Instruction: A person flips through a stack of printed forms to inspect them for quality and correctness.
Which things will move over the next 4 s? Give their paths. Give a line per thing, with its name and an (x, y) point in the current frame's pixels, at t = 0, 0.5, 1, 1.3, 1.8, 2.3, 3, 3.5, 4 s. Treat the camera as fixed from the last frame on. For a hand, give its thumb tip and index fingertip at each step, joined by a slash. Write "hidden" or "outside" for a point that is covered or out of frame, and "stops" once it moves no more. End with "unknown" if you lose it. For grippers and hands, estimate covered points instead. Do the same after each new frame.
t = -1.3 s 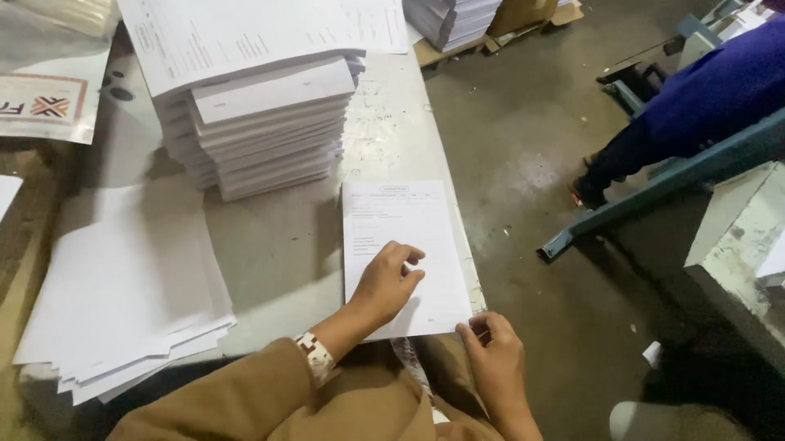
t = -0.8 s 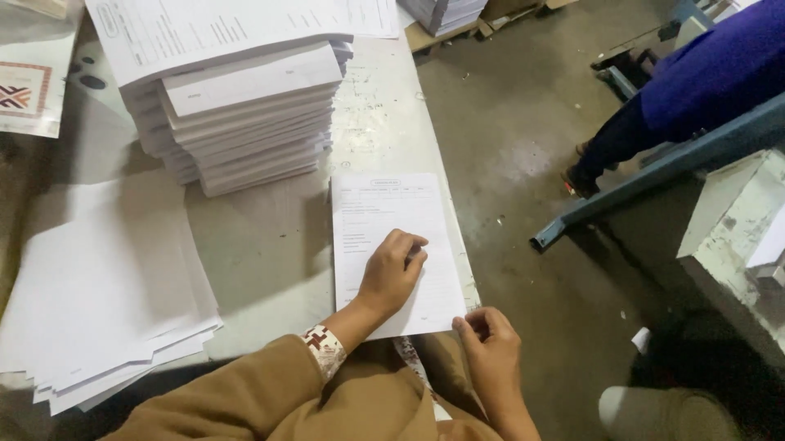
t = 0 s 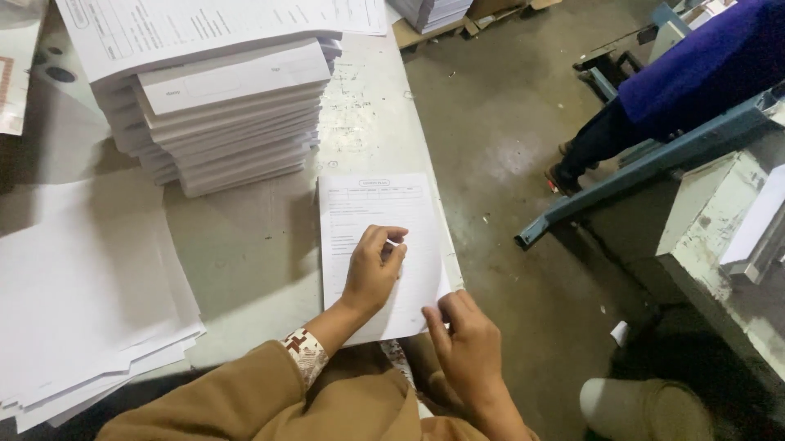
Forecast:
left hand: (401, 245)/(407, 237) (403, 245)/(406, 234) (403, 246)/(408, 235) (405, 246)/(408, 236) (423, 259)/(389, 205) (422, 263)/(381, 201) (419, 260)/(379, 199) (397, 247)/(395, 242) (417, 262)/(392, 243)
right hand: (428, 308)/(443, 323) (429, 317)/(445, 328) (434, 319)/(452, 327) (433, 322)/(454, 330) (424, 329)/(446, 345) (431, 325)/(443, 345) (427, 326)/(443, 344) (415, 338)/(437, 354) (419, 336)/(440, 355)

